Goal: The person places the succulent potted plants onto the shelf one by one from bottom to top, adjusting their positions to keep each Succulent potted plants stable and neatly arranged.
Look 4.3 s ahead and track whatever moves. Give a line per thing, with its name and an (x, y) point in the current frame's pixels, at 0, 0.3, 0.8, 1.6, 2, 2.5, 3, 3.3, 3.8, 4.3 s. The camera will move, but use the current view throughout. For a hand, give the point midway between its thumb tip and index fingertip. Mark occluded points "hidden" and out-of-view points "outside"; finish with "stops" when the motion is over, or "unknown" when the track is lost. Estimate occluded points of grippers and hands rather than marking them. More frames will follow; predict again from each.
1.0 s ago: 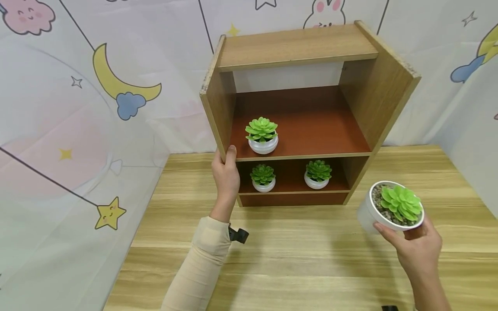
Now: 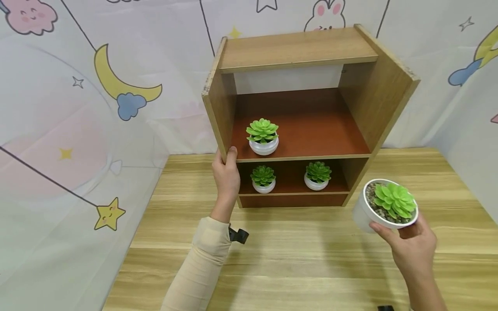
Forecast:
succulent in large white pot: (386, 206) (381, 203) (372, 198) (362, 190) (361, 187) (361, 184) (364, 180) (363, 177) (362, 171) (361, 165)
right hand: (378, 210) (372, 208) (364, 203) (355, 194) (355, 189) (354, 186) (356, 182) (355, 178) (352, 173) (352, 166)

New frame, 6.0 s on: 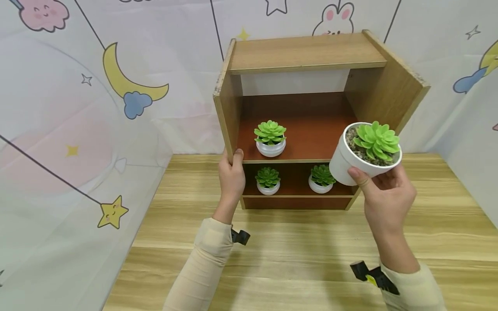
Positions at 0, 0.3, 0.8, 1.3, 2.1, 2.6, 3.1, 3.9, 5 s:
succulent in large white pot: (366, 155) (364, 154) (365, 145) (362, 140) (359, 134) (355, 131) (352, 128) stops
right hand: (356, 158) (354, 157) (354, 149) (351, 143) (349, 135) (346, 129) (343, 128) stops

